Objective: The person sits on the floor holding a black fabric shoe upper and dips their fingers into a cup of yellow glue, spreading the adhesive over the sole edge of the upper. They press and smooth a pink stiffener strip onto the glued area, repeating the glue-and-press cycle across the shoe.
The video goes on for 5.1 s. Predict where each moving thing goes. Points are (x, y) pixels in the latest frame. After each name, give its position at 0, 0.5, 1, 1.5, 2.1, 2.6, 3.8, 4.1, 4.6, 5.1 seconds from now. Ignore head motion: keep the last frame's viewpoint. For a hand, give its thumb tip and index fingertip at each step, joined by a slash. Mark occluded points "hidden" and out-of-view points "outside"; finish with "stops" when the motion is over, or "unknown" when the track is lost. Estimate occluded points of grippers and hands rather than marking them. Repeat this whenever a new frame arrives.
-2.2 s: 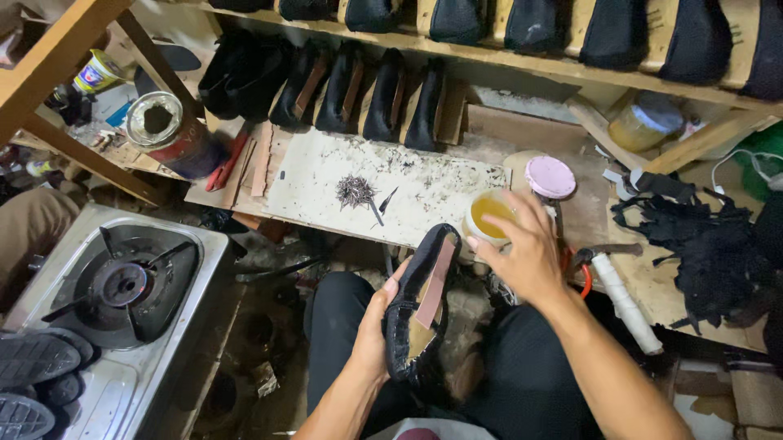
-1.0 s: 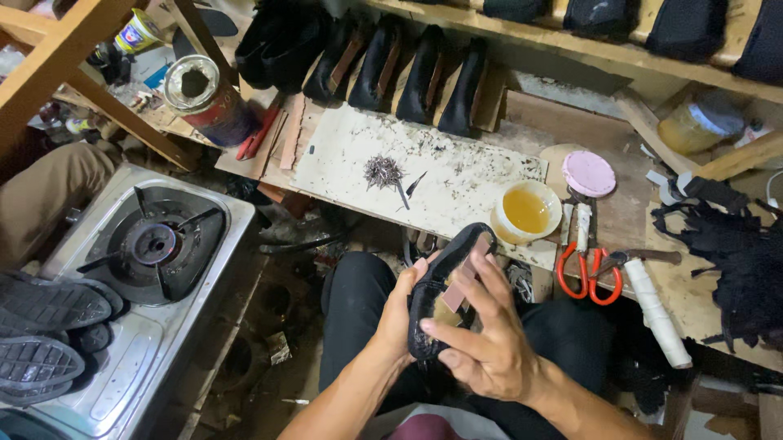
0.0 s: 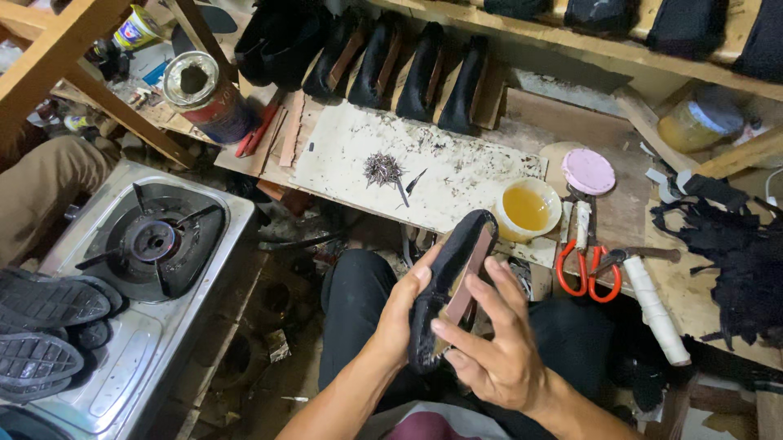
black shoe on wooden last with pink strip: (451, 288) (455, 291) (426, 324) (436, 285) (415, 313) (435, 318) (405, 305) (427, 309) (431, 310) (417, 313)
left hand: (422, 272)/(455, 242) (422, 290)/(446, 251) (377, 267)/(449, 277) (418, 296)/(412, 263) (388, 289)/(421, 277) (418, 295)/(447, 283) (376, 288)/(404, 272) (401, 288)/(429, 267) (409, 296)/(432, 266) (392, 299)/(418, 273)
right hand: (447, 365)/(432, 338) (454, 337)/(447, 310) (490, 335)/(482, 273) (448, 345)/(468, 268) (508, 232)/(526, 211) (479, 290)/(461, 258) (512, 228)/(524, 231) (481, 294)/(459, 270) (453, 312)/(446, 283) (491, 233)/(504, 212)

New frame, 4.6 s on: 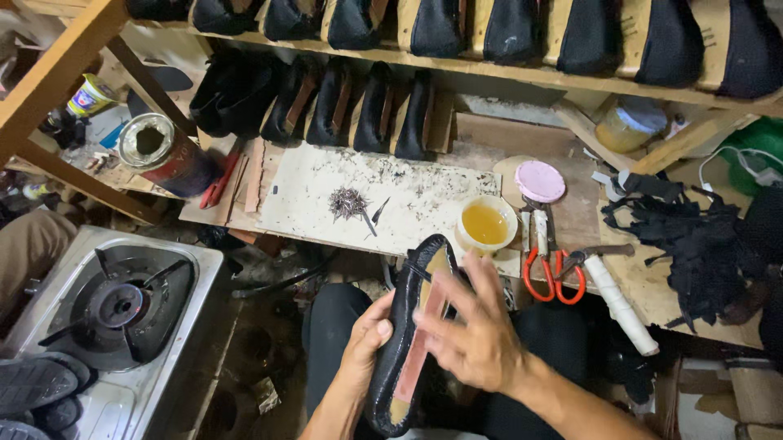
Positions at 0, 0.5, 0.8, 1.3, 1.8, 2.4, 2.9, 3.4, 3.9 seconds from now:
black shoe on wooden last with pink strip: (412, 335) (400, 340) (393, 342) (406, 340) (414, 334) (420, 315) (419, 346) (410, 346) (385, 322)
left hand: (387, 325)/(408, 290) (371, 330)/(397, 299) (361, 332)/(394, 301) (377, 332)/(412, 301) (388, 320)/(417, 293) (394, 302)/(412, 277) (389, 337)/(417, 303) (372, 344)/(400, 336) (324, 344)/(362, 318)
right hand: (431, 335)/(421, 307) (460, 251)/(469, 229) (481, 242)/(491, 233) (470, 294)/(435, 286) (452, 343)/(434, 313) (430, 409)/(412, 377) (482, 293)/(466, 279) (498, 283)/(470, 266) (502, 269)/(460, 231)

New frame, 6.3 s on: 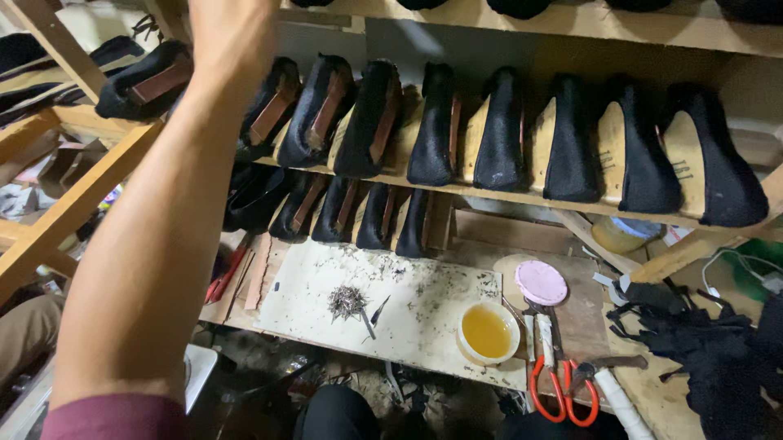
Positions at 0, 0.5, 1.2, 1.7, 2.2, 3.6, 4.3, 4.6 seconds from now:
black shoe on wooden last with pink strip: hidden (271, 33) (355, 438) outside outside outside outside outside

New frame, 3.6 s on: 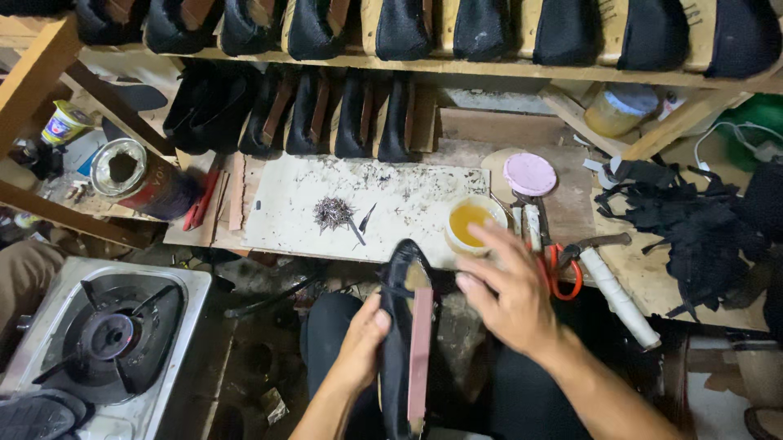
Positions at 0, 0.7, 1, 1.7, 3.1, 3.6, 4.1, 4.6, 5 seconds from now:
black shoe on wooden last with pink strip: (407, 342) (413, 355) (418, 359) (414, 350) (407, 355) (380, 312) (398, 337) (418, 347) (419, 352)
left hand: (386, 319)/(401, 287) (397, 352)/(412, 300) (404, 358)/(419, 306) (406, 336)/(411, 293) (380, 339)/(416, 305) (349, 295)/(378, 283) (373, 323)/(390, 289) (398, 341)/(421, 298) (398, 332)/(425, 297)
right hand: (461, 287)/(457, 263) (471, 297)/(453, 278) (455, 300)/(440, 273) (431, 326)/(419, 300) (447, 303)/(431, 278) (460, 258)/(464, 236) (469, 263)/(474, 261) (444, 316)/(424, 287) (445, 330)/(428, 313)

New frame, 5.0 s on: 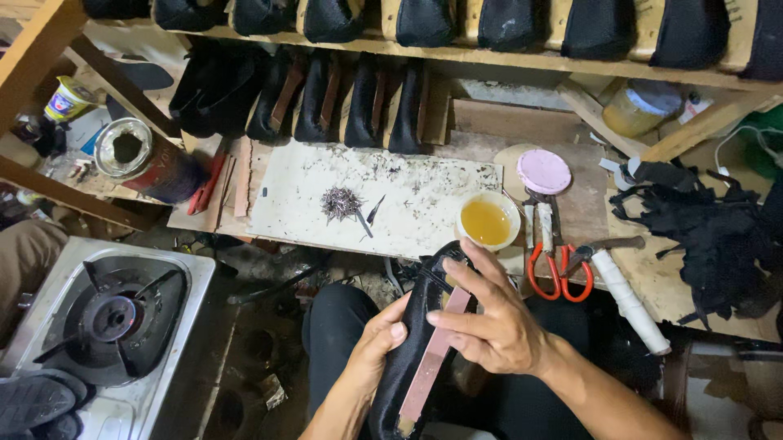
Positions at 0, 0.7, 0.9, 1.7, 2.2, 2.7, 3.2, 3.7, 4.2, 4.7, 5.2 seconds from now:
black shoe on wooden last with pink strip: (423, 347) (423, 350) (423, 350) (404, 313) (431, 313) (430, 304) (415, 293) (420, 280) (436, 280) (436, 289) (420, 290)
left hand: (403, 327)/(430, 292) (409, 335)/(432, 292) (410, 337)/(428, 293) (377, 316)/(393, 279) (407, 318)/(411, 274) (408, 309)/(411, 268) (388, 296)/(398, 259) (397, 287)/(400, 249) (412, 286)/(415, 246) (414, 296)/(413, 252) (394, 287)/(405, 255)
right hand: (451, 327)/(434, 309) (455, 313)/(440, 294) (453, 311)/(441, 290) (479, 241)/(489, 230) (443, 331)/(431, 303) (438, 362)/(425, 335) (472, 253)/(484, 223) (486, 265)/(485, 276) (444, 354)/(429, 323) (443, 344)/(432, 320) (470, 250)/(480, 220)

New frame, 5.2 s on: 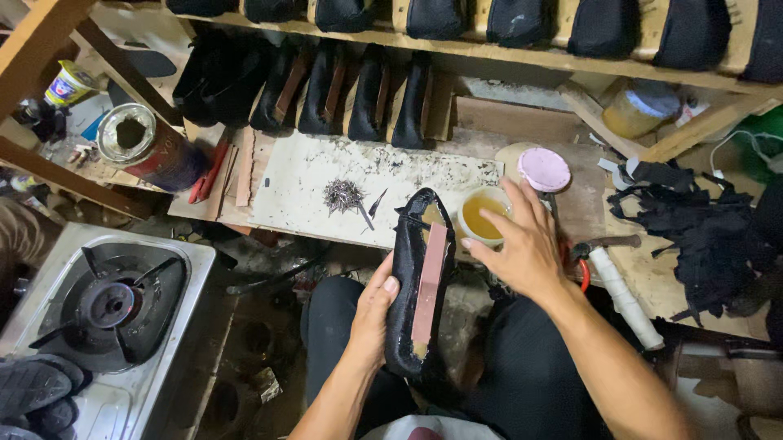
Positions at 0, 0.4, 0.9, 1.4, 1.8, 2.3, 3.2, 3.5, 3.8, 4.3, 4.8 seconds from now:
black shoe on wooden last with pink strip: (420, 284) (420, 282) (436, 283) (437, 292) (432, 291) (435, 284) (381, 285) (398, 306) (401, 310) (422, 315) (424, 319)
left hand: (394, 280)/(405, 249) (397, 279)/(405, 246) (414, 277)/(421, 243) (416, 276)/(435, 252) (411, 272)/(434, 250) (411, 288)/(417, 247) (336, 278)/(392, 259) (345, 291)/(401, 276) (367, 298)/(389, 276) (396, 305)/(416, 272) (398, 312)/(417, 275)
right hand: (470, 245)/(480, 216) (477, 261)/(480, 263) (442, 363)/(423, 332) (439, 373)/(418, 348) (441, 388)/(422, 362) (446, 374)/(428, 346) (464, 337)/(492, 263) (475, 256)/(483, 219) (471, 243)/(484, 213) (447, 307)/(444, 259) (445, 318)/(433, 293)

